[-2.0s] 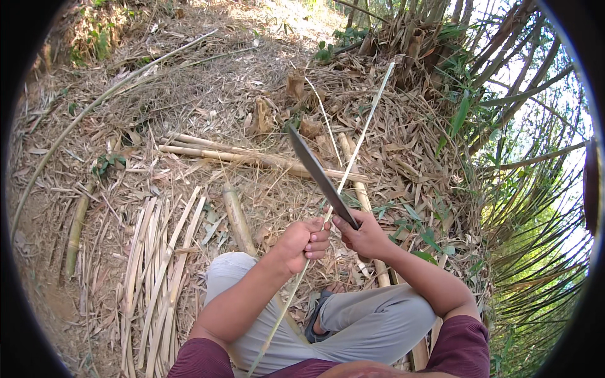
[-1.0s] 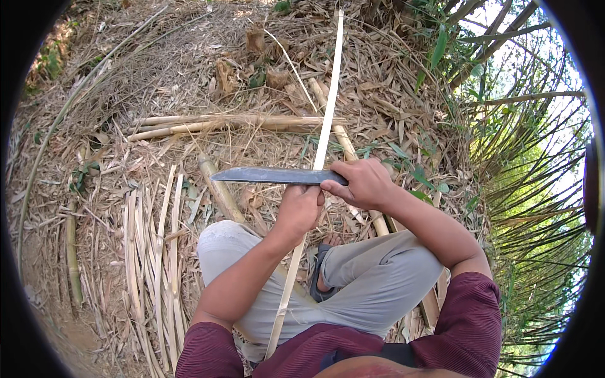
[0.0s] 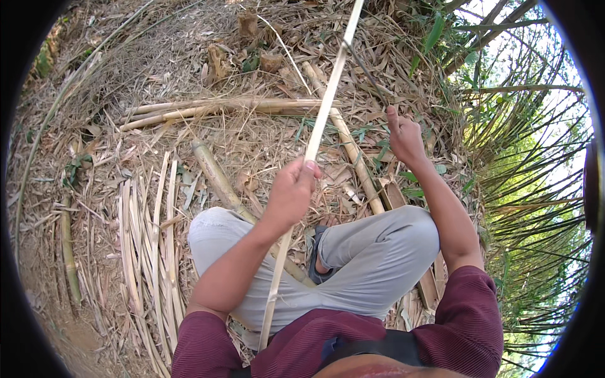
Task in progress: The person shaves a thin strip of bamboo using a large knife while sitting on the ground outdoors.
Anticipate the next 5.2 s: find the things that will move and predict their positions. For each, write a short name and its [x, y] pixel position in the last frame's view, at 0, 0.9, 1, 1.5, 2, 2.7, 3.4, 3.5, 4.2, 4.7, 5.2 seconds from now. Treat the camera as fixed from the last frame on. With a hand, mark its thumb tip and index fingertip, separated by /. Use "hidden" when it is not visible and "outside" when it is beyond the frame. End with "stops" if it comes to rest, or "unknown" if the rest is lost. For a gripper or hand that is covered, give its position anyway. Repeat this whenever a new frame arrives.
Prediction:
thin bamboo strip: [307, 168] [312, 174] [314, 173] [303, 167] [324, 179] [290, 171] [294, 166] [294, 163] [220, 125] [239, 166] [302, 163]
large knife with wooden handle: [376, 87] [312, 146] [320, 146] [377, 101] [365, 99] [283, 169] [307, 143] [292, 161] [358, 73] [271, 149] [291, 163]
left hand: [314, 163]/[319, 177] [318, 169]/[320, 186] [318, 170]/[322, 188] [308, 151]/[316, 165] [313, 176]/[327, 196] [288, 170]/[294, 176] [294, 164]/[303, 176] [292, 161]/[300, 171] [238, 81]/[258, 96] [247, 138]/[254, 150] [307, 172]/[312, 179]
right hand: [384, 107]/[391, 123] [334, 157]/[351, 145] [343, 145]/[359, 136] [371, 105]/[369, 130] [342, 112]/[348, 122] [307, 178]/[329, 159] [332, 148]/[350, 148] [318, 161]/[336, 153] [375, 96]/[369, 126] [311, 167]/[330, 154] [322, 182]/[342, 151]

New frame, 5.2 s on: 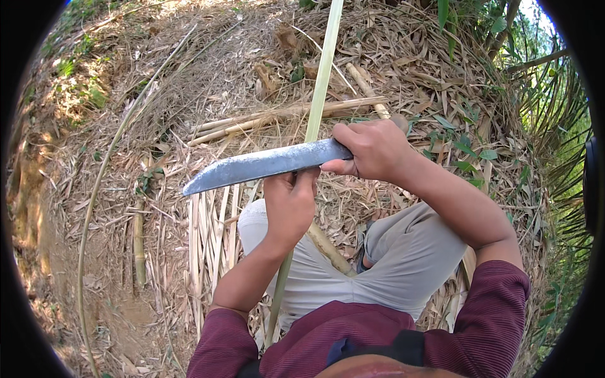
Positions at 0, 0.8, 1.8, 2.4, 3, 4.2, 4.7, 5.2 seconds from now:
thin bamboo strip: [306, 156] [306, 161] [330, 168] [327, 175] [291, 141] [316, 174] [261, 117] [191, 144]
large knife with wooden handle: [298, 157] [310, 161] [329, 112] [324, 127] [312, 108] [380, 96] [339, 92] [315, 121]
left hand: [311, 163]/[317, 168] [310, 174]/[316, 176] [330, 173]/[339, 176] [334, 185]/[340, 181] [294, 129]/[303, 131] [267, 264]/[267, 250] [274, 96]/[276, 108] [213, 119]/[209, 132]
right hand: [323, 170]/[347, 142] [333, 162]/[360, 139] [359, 136]/[383, 142] [360, 139]/[383, 131] [348, 129]/[365, 144] [342, 119]/[371, 118] [339, 122]/[359, 143] [325, 145]/[351, 155]

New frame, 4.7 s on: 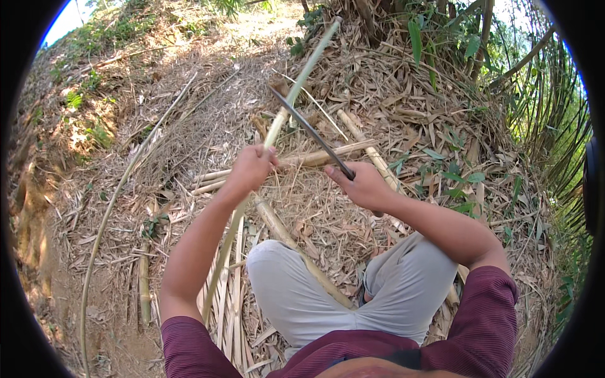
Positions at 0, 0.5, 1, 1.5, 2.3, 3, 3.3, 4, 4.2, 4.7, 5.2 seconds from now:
thin bamboo strip: [258, 170] [197, 193] [319, 232] [327, 232] [320, 237] [322, 244] [317, 239] [315, 222] [314, 221] [310, 226] [313, 219]
large knife with wooden handle: [323, 145] [305, 172] [310, 225] [321, 241] [315, 228] [335, 203] [352, 191] [328, 173] [328, 171] [293, 237] [304, 235]
left hand: [268, 151]/[271, 162] [215, 171]/[212, 183] [319, 223]/[325, 234] [327, 234]/[331, 240] [321, 241]/[328, 245] [325, 245]/[330, 251] [317, 237]/[326, 241] [298, 216]/[311, 228] [313, 225]/[323, 233] [311, 240]/[313, 238] [316, 236]/[315, 231]
right hand: [325, 172]/[344, 189] [315, 193]/[339, 200] [323, 228]/[342, 214] [335, 239]/[347, 225] [331, 232]/[344, 230] [343, 208]/[357, 211] [351, 206]/[360, 216] [317, 185]/[323, 191] [319, 181]/[323, 190] [312, 243]/[322, 226] [317, 237]/[327, 214]

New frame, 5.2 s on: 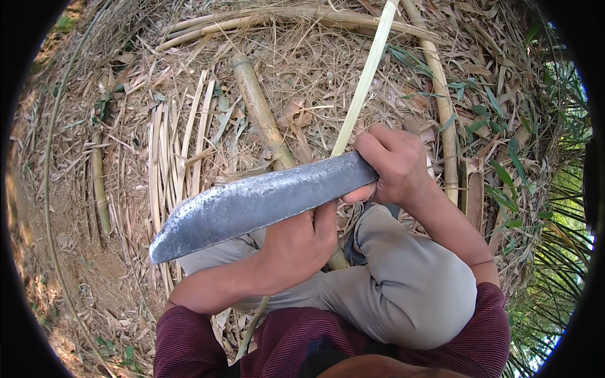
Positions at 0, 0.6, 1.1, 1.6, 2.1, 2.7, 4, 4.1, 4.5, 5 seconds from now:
thin bamboo strip: [335, 159] [330, 156] [327, 109] [327, 111] [377, 119] [372, 129] [366, 157] [369, 158] [378, 158] [342, 167]
large knife with wooden handle: [307, 185] [421, 55] [372, 71] [342, 59] [365, 89] [348, 127] [547, 70] [529, 59] [469, 81] [330, 91]
left hand: [332, 201]/[332, 187] [329, 176]/[337, 194] [323, 120]/[325, 156] [335, 99]/[345, 110] [384, 114]/[386, 122] [367, 142]/[381, 137] [375, 140]/[383, 159] [379, 147]/[390, 166] [389, 151]/[389, 166] [359, 121]/[372, 142]
right hand: [333, 201]/[364, 152] [427, 100]/[425, 123] [386, 120]/[394, 134] [381, 102]/[384, 91] [401, 142]/[423, 131] [368, 161]/[423, 129] [552, 68]/[530, 102] [525, 47]/[507, 94] [420, 67]/[427, 76] [372, 140]/[400, 127]

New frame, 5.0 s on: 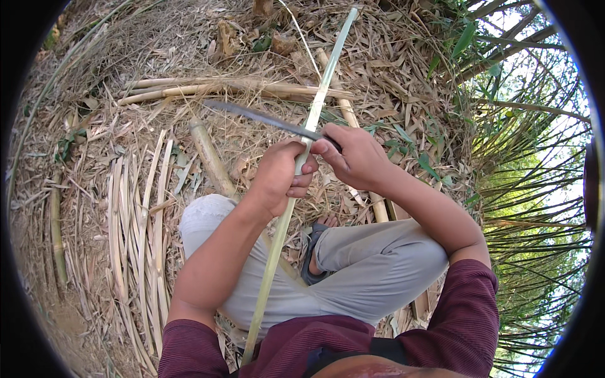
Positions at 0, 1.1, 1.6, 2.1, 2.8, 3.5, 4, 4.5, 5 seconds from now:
thin bamboo strip: [298, 170] [302, 180] [323, 195] [309, 185] [292, 181] [294, 173] [304, 176] [293, 169] [262, 160]
large knife with wooden handle: [288, 128] [330, 102] [371, 95] [349, 99] [286, 145] [289, 147] [317, 112] [289, 153] [287, 92]
left hand: [305, 142]/[313, 152] [313, 144]/[326, 155] [334, 184]/[335, 189] [324, 151]/[330, 162] [308, 158]/[308, 163] [296, 151]/[304, 156] [304, 153]/[311, 166] [294, 157]/[300, 167] [259, 155]/[267, 168]
right hand: [314, 147]/[326, 145] [346, 118]/[358, 125] [368, 94]/[370, 119] [329, 107]/[346, 125] [300, 148]/[329, 140] [305, 153]/[333, 145] [333, 125]/[351, 131] [305, 160]/[331, 147] [301, 100]/[318, 98]

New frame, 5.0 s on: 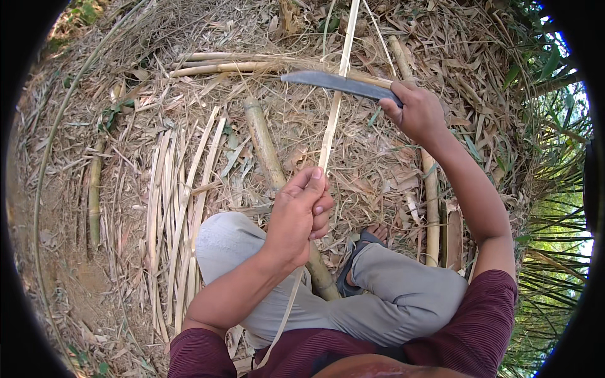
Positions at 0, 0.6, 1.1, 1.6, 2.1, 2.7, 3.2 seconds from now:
thin bamboo strip: [320, 175] [372, 194] [365, 180] [336, 160] [318, 168] [330, 200] [297, 187]
large knife with wooden handle: [359, 89] [454, 78] [434, 88] [447, 118] [308, 162] [403, 54] [295, 181]
left hand: [317, 169]/[325, 186] [332, 239]/[332, 254] [318, 240]/[318, 255] [314, 195]/[319, 218] [321, 168]/[325, 185] [336, 208]/[340, 221] [302, 186]/[309, 195]
right hand: [376, 103]/[396, 101] [460, 90]/[467, 106] [447, 87]/[452, 98] [452, 106]/[439, 126] [327, 179]/[352, 161] [404, 62]/[415, 85] [313, 192]/[343, 169]

